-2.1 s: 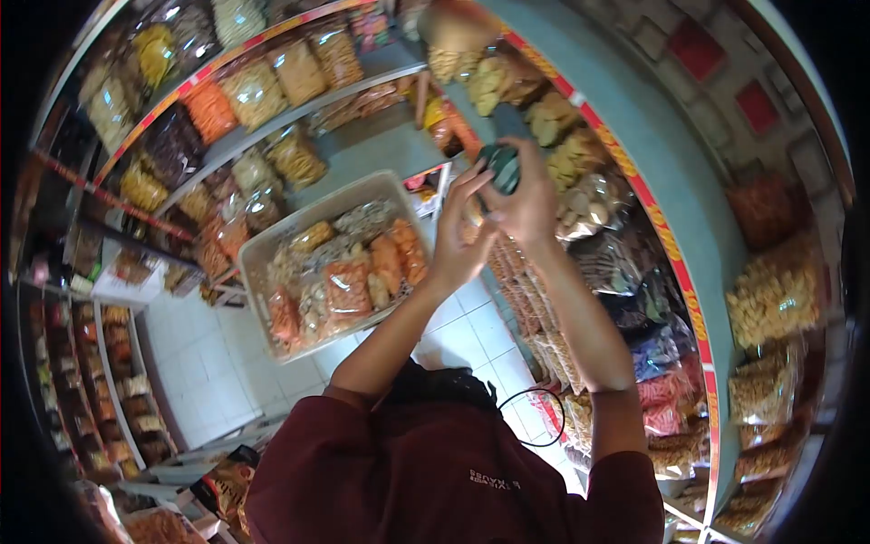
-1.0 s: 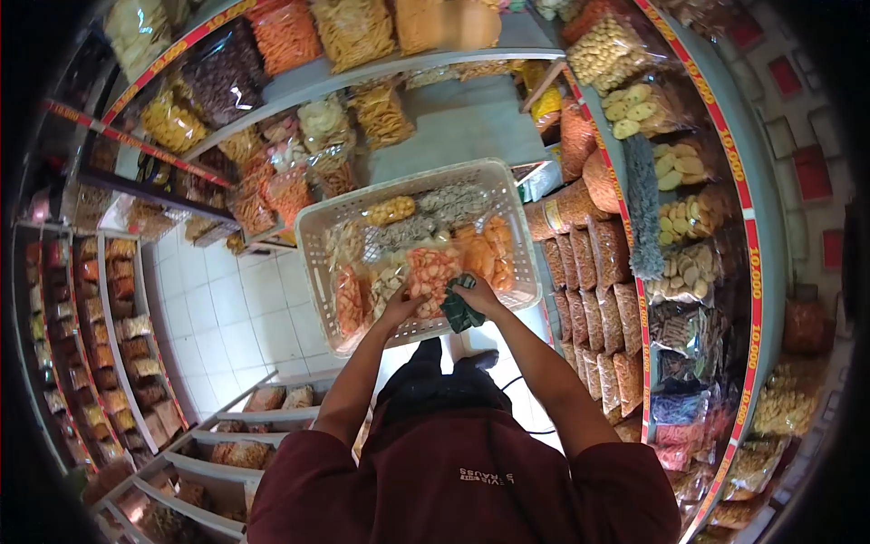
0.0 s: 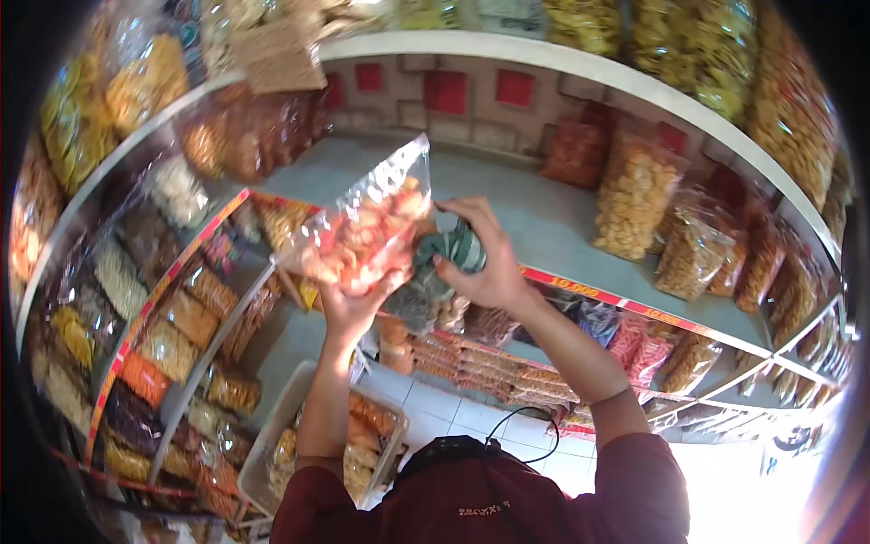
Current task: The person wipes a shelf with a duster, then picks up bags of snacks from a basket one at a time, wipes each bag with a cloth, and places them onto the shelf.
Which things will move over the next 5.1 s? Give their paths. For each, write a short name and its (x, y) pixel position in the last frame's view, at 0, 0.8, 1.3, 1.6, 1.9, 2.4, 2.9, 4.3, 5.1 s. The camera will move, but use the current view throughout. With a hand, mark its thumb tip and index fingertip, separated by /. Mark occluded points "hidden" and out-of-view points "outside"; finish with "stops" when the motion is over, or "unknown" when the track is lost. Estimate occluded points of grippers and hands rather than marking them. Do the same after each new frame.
dark green cloth: (450, 253) (569, 153) (567, 134) (578, 139) (547, 183) (545, 185) (539, 184) (558, 171) (557, 155)
bag of red-and-white crackers: (362, 231) (594, 142) (570, 161) (573, 171) (561, 179) (566, 199) (575, 204) (566, 195) (571, 194)
left hand: (395, 276)/(370, 241) (547, 149)/(534, 131) (514, 150)/(509, 141) (516, 159)/(516, 154) (515, 175)/(515, 174) (513, 174)/(509, 175) (514, 175)/(514, 192) (530, 191)/(515, 188) (528, 192)/(517, 189)
right hand: (442, 260)/(446, 204) (567, 147)/(594, 133) (554, 141)/(579, 116) (550, 160)/(566, 129) (539, 211)/(544, 162) (536, 210)/(548, 161) (535, 201)/(540, 165) (552, 177)/(567, 158) (556, 177)/(568, 154)

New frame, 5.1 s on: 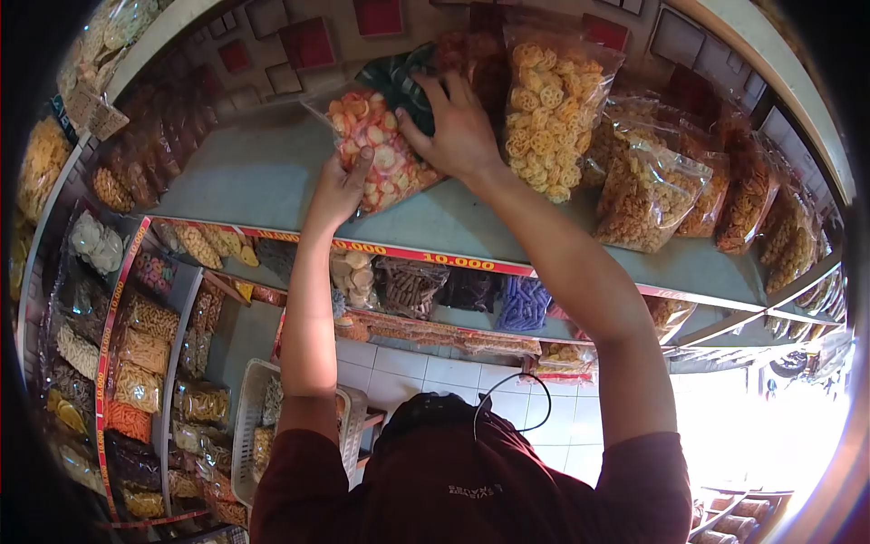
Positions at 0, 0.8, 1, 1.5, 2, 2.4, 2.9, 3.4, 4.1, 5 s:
dark green cloth: (401, 84) (404, 102) (370, 125) (382, 126) (374, 131) (405, 122) (438, 133) (398, 108) (435, 122) (428, 139)
bag of red-and-white crackers: (379, 147) (370, 148) (370, 146) (374, 142) (370, 143) (373, 145) (383, 139) (375, 142) (447, 73) (454, 72)
left hand: (370, 146)/(368, 141) (366, 140)/(370, 151) (365, 143)/(370, 150) (371, 144)/(370, 147) (368, 143)/(370, 144) (373, 147)/(371, 145) (388, 154)/(380, 145) (385, 146)/(384, 138) (424, 80)/(426, 68) (423, 79)/(399, 46)
right hand: (405, 114)/(420, 78) (399, 119)/(419, 81) (381, 143)/(383, 94) (389, 146)/(390, 102) (380, 155)/(375, 108) (405, 136)/(410, 92) (439, 117)/(459, 91) (397, 130)/(411, 81) (429, 110)/(459, 83) (425, 111)/(457, 88)

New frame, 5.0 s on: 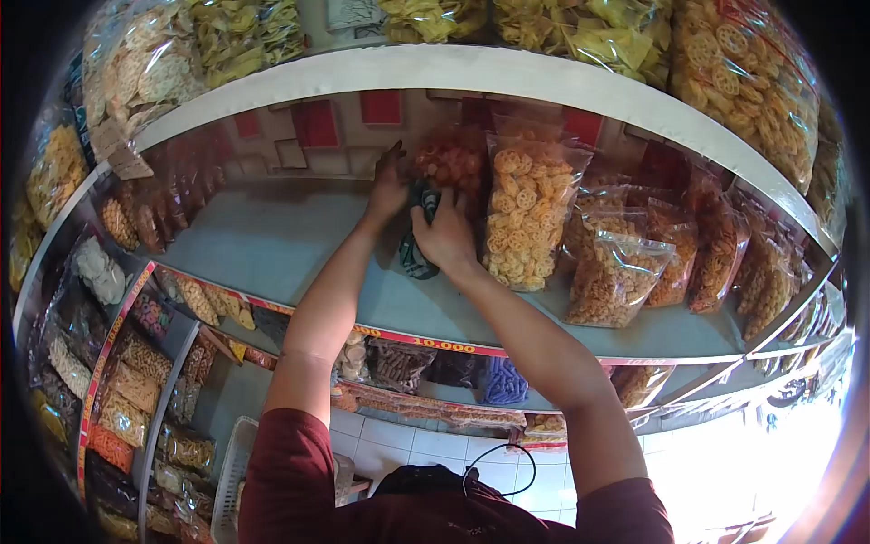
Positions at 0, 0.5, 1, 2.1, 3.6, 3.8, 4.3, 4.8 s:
dark green cloth: (420, 234) (291, 327) (287, 498) outside (176, 413) (197, 460) (217, 439) (245, 372)
bag of red-and-white crackers: hidden outside outside outside (210, 423) (212, 400) (246, 390) (251, 404)
left hand: (418, 173)/(397, 140) (242, 287)/(277, 272) (254, 509)/(271, 502) outside (193, 423)/(214, 397) (189, 418)/(204, 385) (215, 394)/(243, 366) (213, 407)/(235, 370)
right hand: (419, 209)/(447, 186) (291, 335)/(278, 281) (261, 489)/(273, 489) outside (178, 420)/(159, 393) (218, 475)/(185, 461) (236, 450)/(203, 432) (249, 390)/(229, 360)

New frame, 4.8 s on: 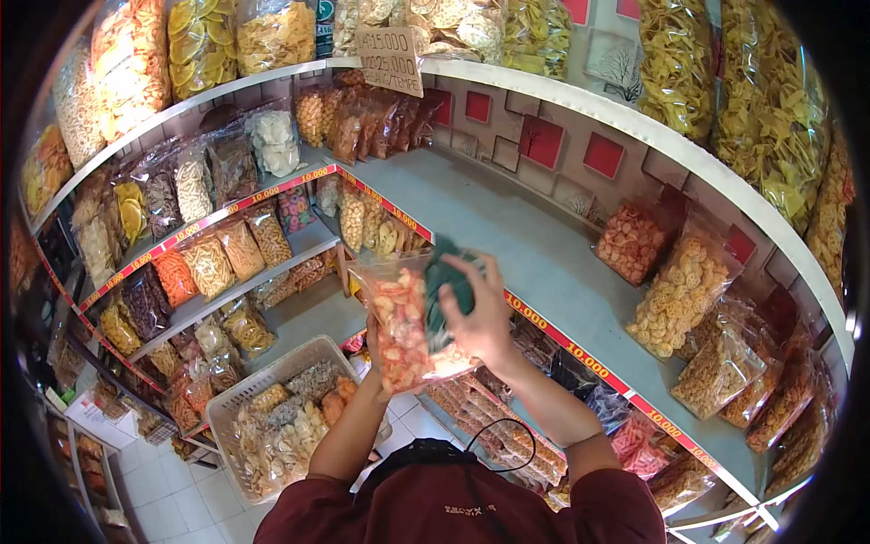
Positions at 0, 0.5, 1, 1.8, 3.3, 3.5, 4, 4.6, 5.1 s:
dark green cloth: (447, 290) (439, 315) (413, 351) (444, 376) (594, 269) (615, 246) (636, 248) (628, 247) (618, 249)
bag of red-and-white crackers: (411, 321) (410, 330) (426, 323) (425, 332) (565, 250) (606, 231) (645, 236) stops
left hand: (366, 304)/(409, 288) (372, 321)/(412, 306) (384, 320)/(420, 305) (381, 325)/(425, 309) (540, 224)/(565, 232) (609, 210)/(605, 208) (615, 215)/(615, 211) (603, 222)/(614, 232) (605, 222)/(618, 233)
right hand: (438, 306)/(440, 273) (435, 317)/(441, 287) (414, 368)/(404, 341) (440, 389)/(443, 368) (577, 268)/(628, 253) (613, 248)/(648, 232) (627, 272)/(640, 245) (619, 270)/(629, 241) (609, 281)/(619, 247)

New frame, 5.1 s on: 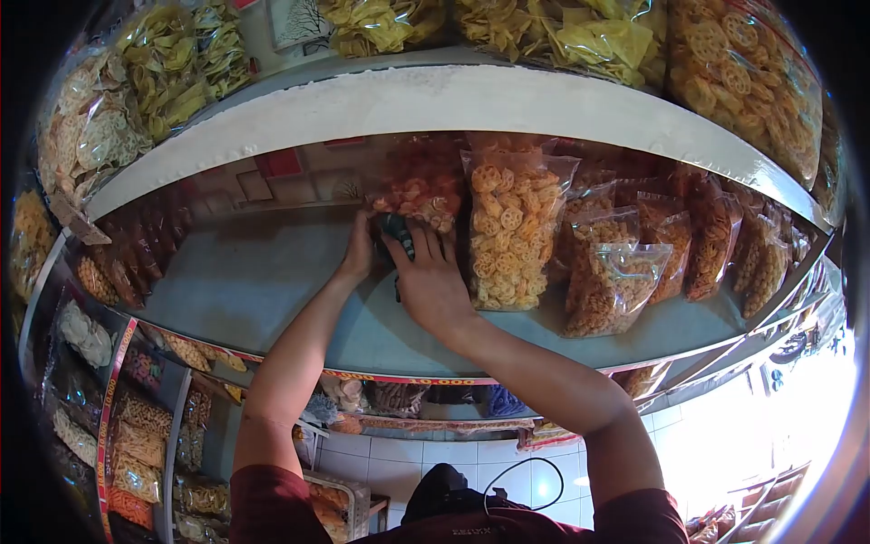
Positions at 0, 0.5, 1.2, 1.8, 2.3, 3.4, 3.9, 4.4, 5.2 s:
dark green cloth: (396, 235) (396, 234) (402, 227) (386, 237) (403, 219) (268, 472) (312, 542) outside outside
bag of red-and-white crackers: (419, 201) (418, 201) (421, 202) (420, 203) (418, 200) (417, 219) stops
left hand: (369, 206)/(394, 204) (368, 207)/(391, 212) (377, 209)/(393, 197) (365, 207)/(387, 210) (374, 209)/(394, 214) (277, 484)/(276, 474) outside outside outside
right hand: (409, 277)/(395, 234) (409, 275)/(396, 231) (411, 266)/(399, 220) (407, 262)/(387, 229) (407, 243)/(394, 206) (269, 478)/(241, 440) outside/(294, 524) outside outside

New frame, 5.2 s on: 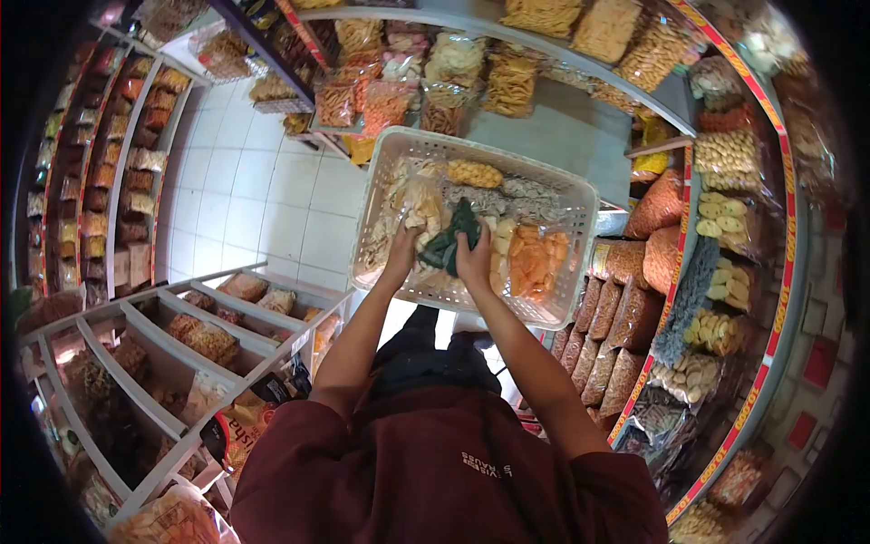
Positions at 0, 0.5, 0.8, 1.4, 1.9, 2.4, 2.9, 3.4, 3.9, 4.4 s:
dark green cloth: (451, 241) (640, 303) (670, 405) (706, 480) (698, 497) (738, 485) (778, 470) (772, 457) (767, 445) (770, 449)
bag of pale cream crackers: (423, 218) (575, 261) (652, 313) (670, 407) (719, 430) (766, 413) (791, 429) (784, 424) (772, 427) (775, 425)
left hand: (419, 228)/(422, 229) (587, 254)/(608, 261) (653, 321)/(669, 327) (686, 428)/(689, 417) (721, 451)/(723, 456) (756, 445)/(757, 439) (803, 443)/(797, 436) (793, 435)/(797, 415) (785, 445)/(788, 435) (791, 441)/(800, 417)
right hand: (460, 231)/(473, 219) (628, 306)/(661, 273) (640, 415)/(690, 396) (691, 482)/(725, 478) (676, 498)/(709, 502) (717, 485)/(747, 494) (772, 469)/(782, 478) (765, 458)/(775, 467) (761, 448)/(773, 453) (763, 450)/(775, 458)

